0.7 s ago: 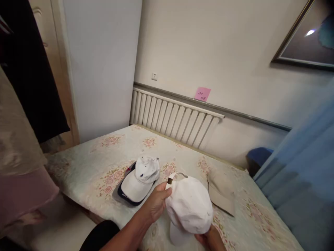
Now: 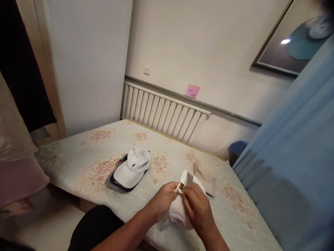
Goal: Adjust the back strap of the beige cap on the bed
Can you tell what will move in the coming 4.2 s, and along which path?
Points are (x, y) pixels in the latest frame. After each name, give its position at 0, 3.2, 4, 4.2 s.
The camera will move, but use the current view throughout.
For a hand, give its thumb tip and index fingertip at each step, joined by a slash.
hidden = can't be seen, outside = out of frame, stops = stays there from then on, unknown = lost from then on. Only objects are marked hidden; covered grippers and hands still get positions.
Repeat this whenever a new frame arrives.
white cap with CK logo: (182, 203) (135, 163) stops
beige cap: (205, 176) hidden (188, 197) (186, 202)
left hand: (183, 197)/(189, 190) (153, 174)/(152, 170) (178, 190)/(182, 188) (183, 197)/(186, 194)

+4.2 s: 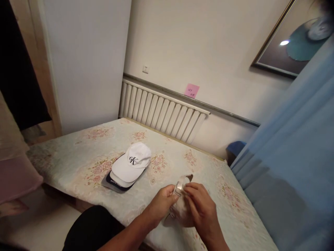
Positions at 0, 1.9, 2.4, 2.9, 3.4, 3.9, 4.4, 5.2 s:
beige cap: (184, 204) (180, 222) (162, 154) (133, 161) stops
left hand: (181, 198)/(184, 195) (167, 188)/(167, 185) (145, 127)/(145, 126) (133, 168)/(135, 156) (166, 171)/(166, 186) (168, 177)/(168, 192) (166, 177)/(166, 191) (136, 191)/(136, 196)

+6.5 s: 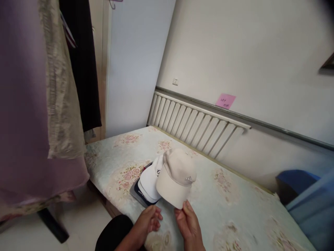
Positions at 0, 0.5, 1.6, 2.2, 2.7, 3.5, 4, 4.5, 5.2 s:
beige cap: (176, 177) (192, 214) outside (212, 249) (206, 244) (206, 246) outside outside outside
left hand: (156, 203)/(160, 211) (180, 203)/(186, 198) outside/(216, 234) (206, 238)/(206, 228) (198, 229)/(195, 229) (198, 223)/(205, 227) (206, 236)/(211, 232) (203, 231)/(217, 247) (199, 232)/(212, 244)
right hand: (183, 201)/(183, 197) (204, 248)/(197, 233) outside outside unknown

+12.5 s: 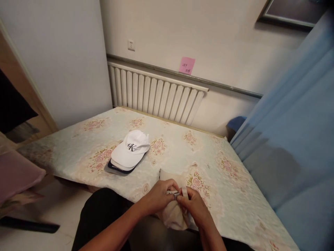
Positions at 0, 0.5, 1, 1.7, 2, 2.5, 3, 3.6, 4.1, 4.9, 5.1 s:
beige cap: (175, 206) (174, 207) (173, 206) (173, 204) (172, 205) (171, 200) (159, 199) (156, 201) stops
left hand: (179, 197)/(180, 194) (174, 199)/(178, 194) (170, 203)/(176, 200) (174, 202)/(174, 201) (171, 200)/(174, 198) (163, 190)/(165, 186) (155, 183)/(158, 179) (151, 182)/(152, 177) (152, 183)/(153, 178) stops
right hand: (178, 198)/(177, 196) (177, 199)/(174, 197) (174, 200)/(175, 204) (174, 198)/(177, 204) (174, 197)/(177, 202) (184, 186)/(182, 191) (174, 184)/(173, 182) (162, 185)/(163, 191) (160, 185)/(162, 192) (158, 185)/(160, 192) (159, 185)/(160, 193)

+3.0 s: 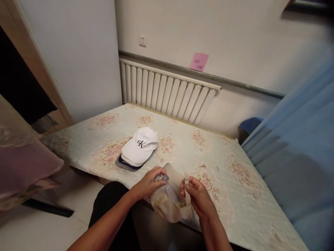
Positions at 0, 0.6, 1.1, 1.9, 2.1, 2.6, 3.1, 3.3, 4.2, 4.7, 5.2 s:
beige cap: (171, 198) (166, 200) (167, 200) (166, 200) (166, 201) (166, 202) stops
left hand: (166, 182)/(168, 177) (161, 180)/(162, 175) (162, 181)/(163, 176) (163, 183)/(164, 177) (164, 183)/(164, 177) (165, 185)/(166, 179) (167, 187)/(167, 180) stops
right hand: (186, 184)/(184, 182) (172, 183)/(173, 190) (170, 184)/(172, 190) (169, 184)/(170, 191) (169, 184)/(169, 192) (168, 185)/(169, 190) (167, 185)/(170, 190) (167, 184)/(169, 190) (170, 187)/(170, 191) (171, 189)/(173, 195) (171, 189)/(171, 195)

